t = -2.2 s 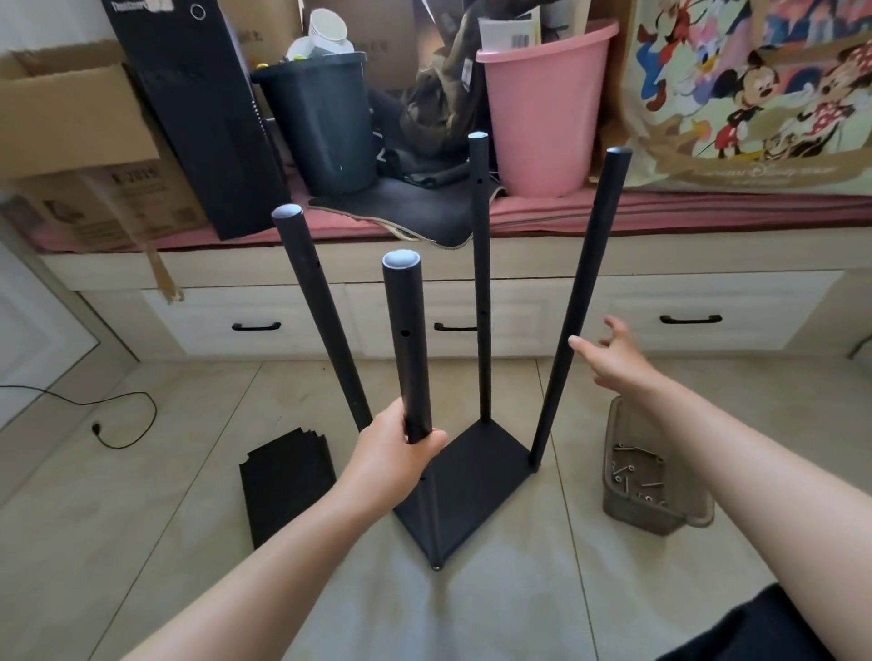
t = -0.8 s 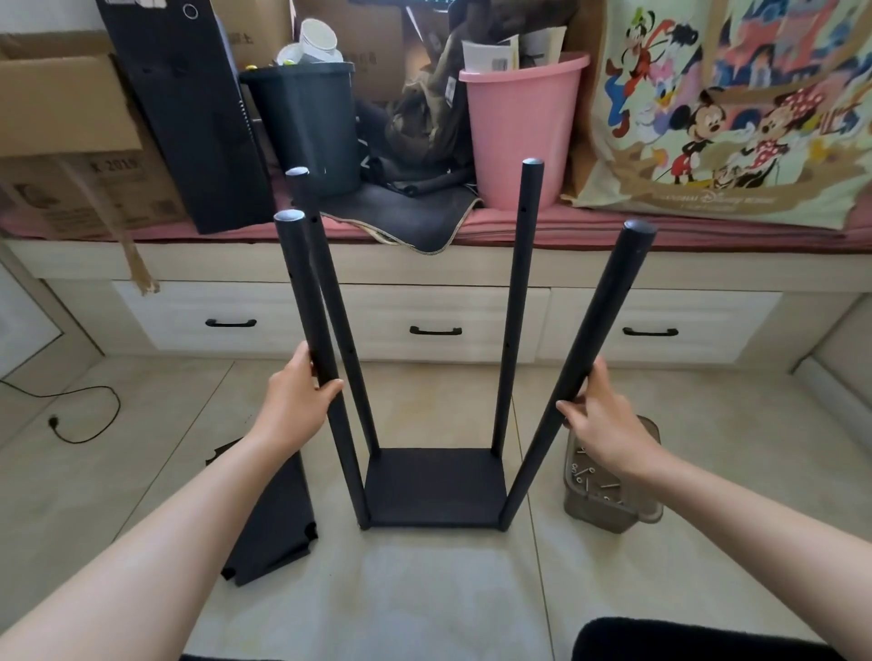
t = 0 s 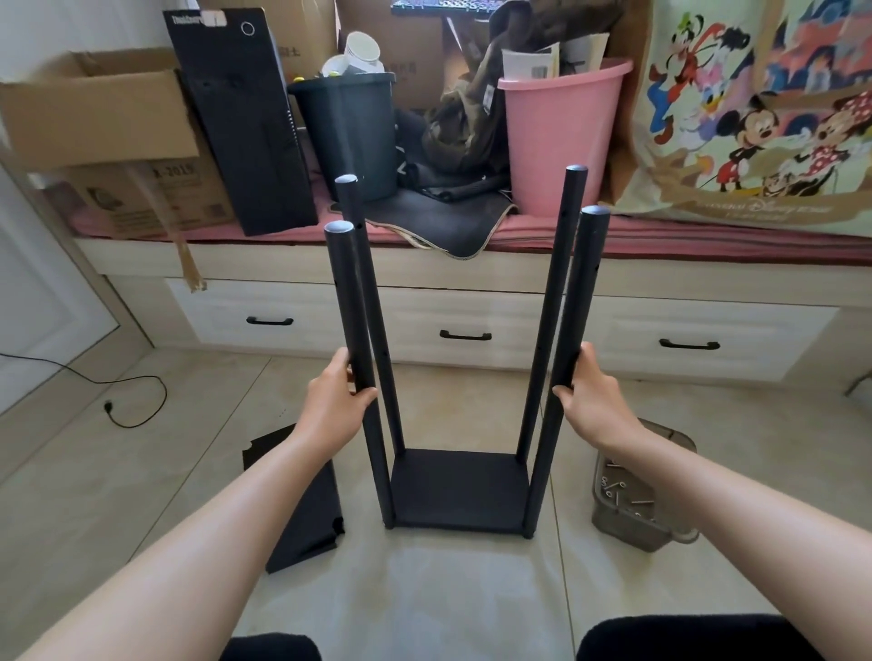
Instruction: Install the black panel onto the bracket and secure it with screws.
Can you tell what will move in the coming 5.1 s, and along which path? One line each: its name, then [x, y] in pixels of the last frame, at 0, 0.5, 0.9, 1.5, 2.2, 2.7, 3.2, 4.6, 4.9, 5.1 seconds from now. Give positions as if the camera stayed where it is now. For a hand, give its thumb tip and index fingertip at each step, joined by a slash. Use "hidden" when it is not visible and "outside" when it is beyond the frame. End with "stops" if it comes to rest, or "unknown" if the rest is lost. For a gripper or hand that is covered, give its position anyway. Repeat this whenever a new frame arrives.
black notched shelf panel: [302, 502] [302, 502] [302, 502] [302, 502] [294, 494] [275, 473] [244, 439] [416, 422] [421, 347] [438, 276]
left hand: [373, 386]/[367, 356] [363, 403]/[358, 385] [232, 466]/[239, 460] [248, 549]/[240, 541] [262, 544]/[266, 540] [243, 502]/[238, 510] [158, 445]/[171, 457] [265, 445]/[276, 428] [252, 373]/[263, 364] [247, 278]/[252, 286]
right hand: [560, 383]/[564, 362] [582, 428]/[588, 446] [437, 468]/[445, 479] [333, 516]/[345, 528] [322, 524]/[329, 520] [294, 482]/[308, 483] [284, 427]/[289, 434] [548, 390]/[537, 371] [582, 330]/[578, 313] [622, 255]/[611, 243]

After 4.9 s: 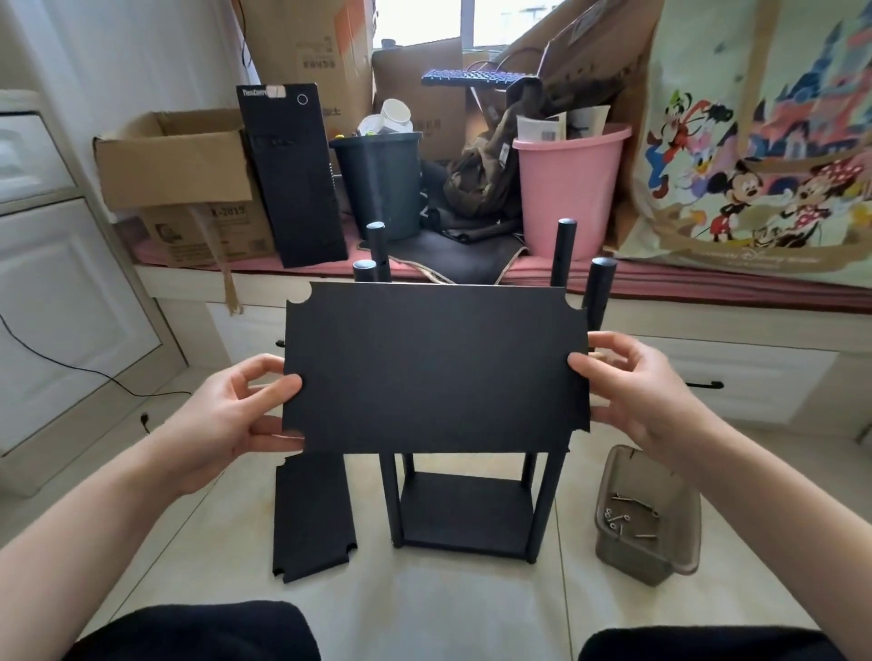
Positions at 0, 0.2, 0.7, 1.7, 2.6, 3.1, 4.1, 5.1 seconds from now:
black notched shelf panel: [436, 368] [453, 307] [472, 212] [470, 246] [483, 258] [481, 256] [488, 281] [479, 334]
left hand: [304, 377]/[308, 372] [309, 303]/[310, 309] [345, 164]/[343, 187] [366, 225]/[362, 239] [386, 223]/[391, 236] [388, 223]/[387, 240] [391, 250]/[396, 278] [394, 297]/[405, 317]
right hand: [571, 356]/[569, 343] [602, 295]/[593, 286] [600, 204]/[603, 211] [570, 230]/[571, 238] [582, 241]/[577, 250] [580, 240]/[580, 245] [579, 257]/[574, 267] [564, 320]/[559, 331]

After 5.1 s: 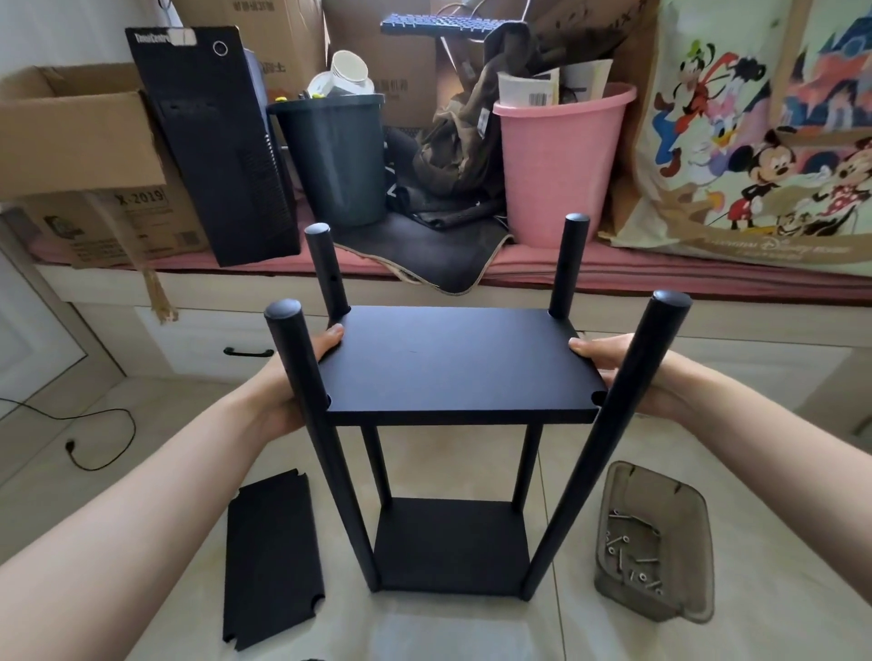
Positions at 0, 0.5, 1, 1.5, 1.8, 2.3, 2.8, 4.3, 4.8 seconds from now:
black four-post rack frame: [451, 542] [451, 542] [451, 542] [451, 542] [451, 542] [451, 542] [451, 542] [431, 599] [428, 617]
black notched shelf panel: [459, 361] [458, 373] [459, 387] [458, 388] [457, 387] [457, 386] [458, 418] [445, 444] [439, 458]
left hand: [344, 325]/[362, 346] [344, 338]/[359, 359] [346, 353]/[356, 376] [346, 353]/[358, 374] [350, 365]/[358, 375] [347, 368]/[353, 379] [355, 401]/[361, 418] [370, 486]/[376, 504] [407, 514]/[402, 502]
right hand: [568, 348]/[562, 361] [566, 357]/[561, 370] [564, 366]/[560, 380] [562, 366]/[556, 383] [567, 373]/[562, 383] [566, 362]/[565, 374] [554, 395]/[552, 409] [392, 562]/[430, 477] [437, 536]/[434, 534]

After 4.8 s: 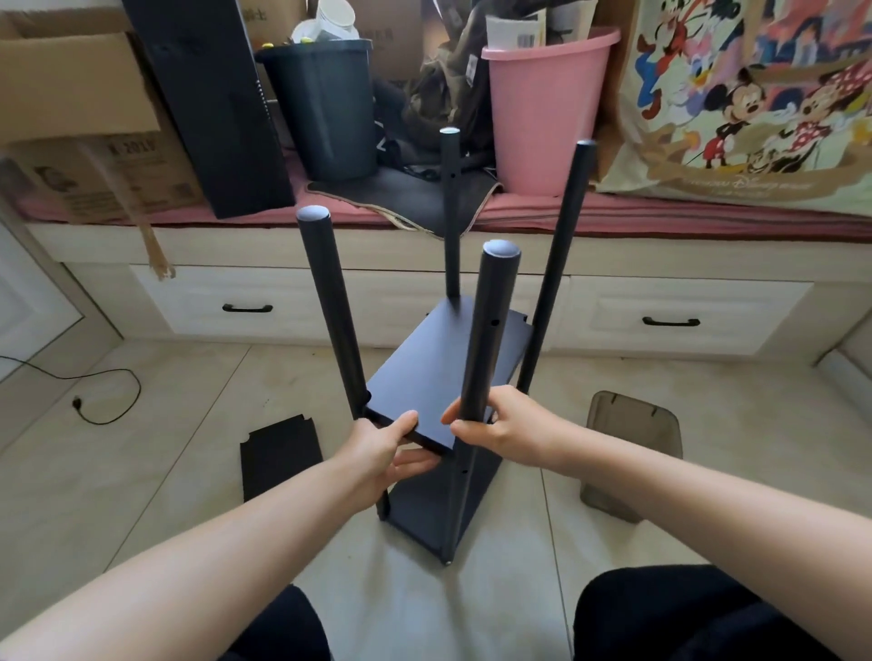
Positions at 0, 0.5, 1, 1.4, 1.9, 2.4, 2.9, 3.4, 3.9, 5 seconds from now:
black four-post rack frame: [439, 499] [467, 519] [467, 519] [467, 519] [450, 499] [461, 519] [472, 531] [484, 521] [483, 518] [509, 475]
black notched shelf panel: [443, 371] [456, 368] [459, 368] [459, 375] [457, 374] [459, 390] [461, 396] [468, 384] [453, 397] [447, 380]
left hand: [417, 417]/[411, 411] [452, 422]/[449, 420] [452, 422]/[450, 422] [458, 431]/[463, 433] [396, 391]/[406, 411] [434, 445]/[437, 454] [456, 457]/[459, 442] [497, 443]/[491, 422] [499, 449]/[493, 429] [495, 425]/[490, 411]
right hand: [447, 423]/[443, 423] [524, 440]/[522, 410] [513, 427]/[503, 426] [512, 429]/[500, 431] [510, 429]/[502, 432] [531, 422]/[529, 416] [601, 471]/[578, 469] [546, 438]/[537, 439] [538, 428]/[526, 428] [559, 428]/[541, 436]

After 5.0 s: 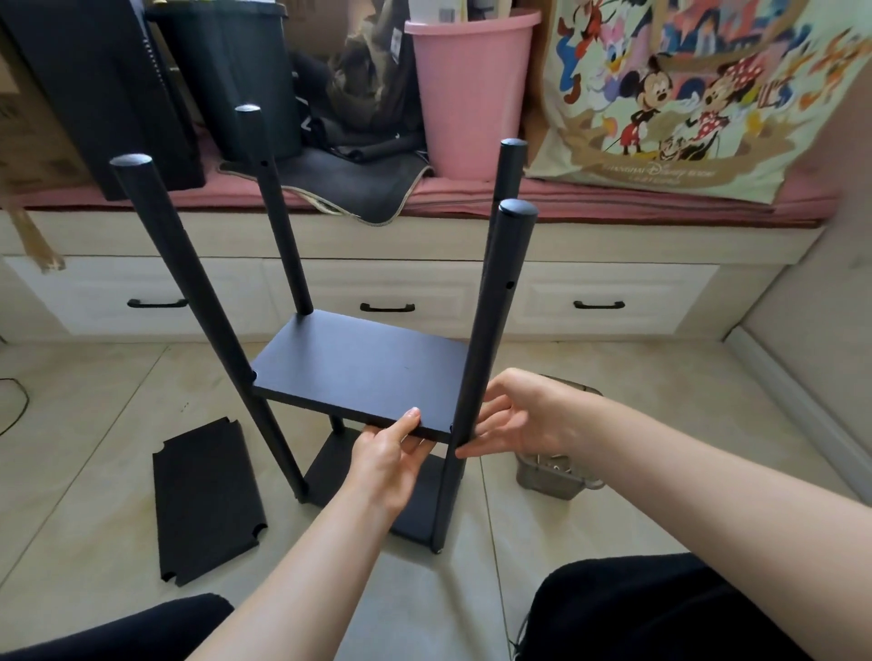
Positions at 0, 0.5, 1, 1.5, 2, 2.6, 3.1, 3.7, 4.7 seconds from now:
black notched shelf panel: [368, 371] [372, 358] [376, 358] [377, 359] [378, 360] [392, 359] [384, 358] [377, 361] [370, 361]
translucent plastic screw bin: [559, 457] [559, 457] [563, 427] [548, 453] [527, 498] stops
left hand: [418, 415]/[415, 400] [439, 387]/[429, 376] [437, 385]/[435, 375] [440, 387]/[438, 376] [441, 388]/[440, 378] [443, 387]/[443, 381] [444, 387]/[442, 375] [439, 391]/[438, 383] [439, 392]/[430, 380]
right hand: [480, 414]/[466, 423] [533, 378]/[523, 385] [536, 469]/[540, 469] [538, 501]/[528, 502] [512, 508]/[507, 502] [501, 506]/[499, 497] [515, 492]/[509, 484] [516, 496]/[519, 493] [501, 430]/[498, 423]

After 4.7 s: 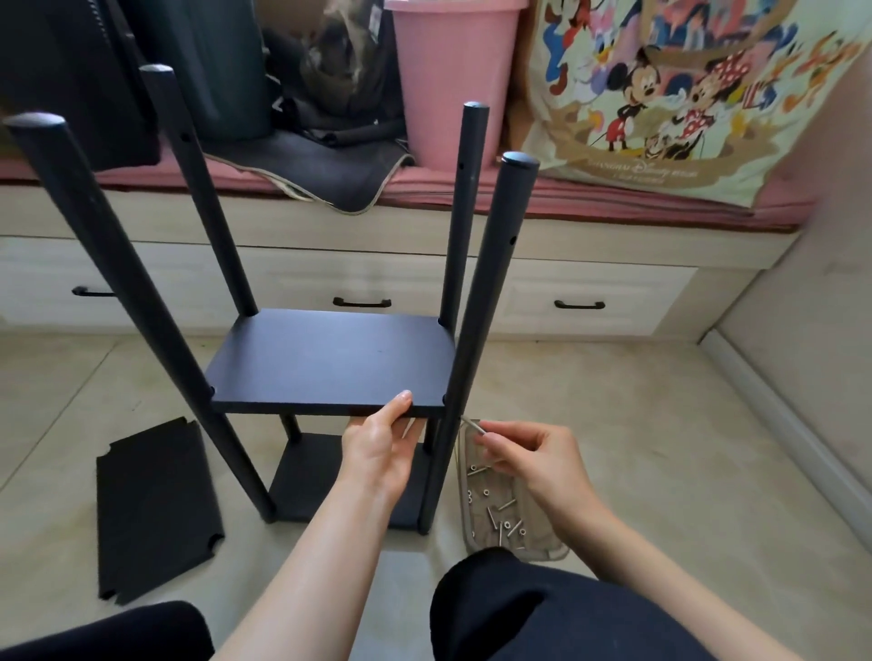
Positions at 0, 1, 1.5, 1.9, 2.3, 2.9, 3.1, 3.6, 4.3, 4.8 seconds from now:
silver screw: [474, 427] [459, 422] [457, 421] [453, 422] [455, 424] [453, 423] [454, 422] [451, 419] hidden hidden
right hand: [479, 438]/[476, 430] [459, 431]/[461, 418] [456, 426]/[457, 419] [453, 429]/[457, 421] [451, 429]/[457, 429] [452, 431]/[458, 429] [452, 428]/[458, 425] [447, 427]/[455, 430] [447, 429]/[440, 382] [445, 433]/[439, 387]

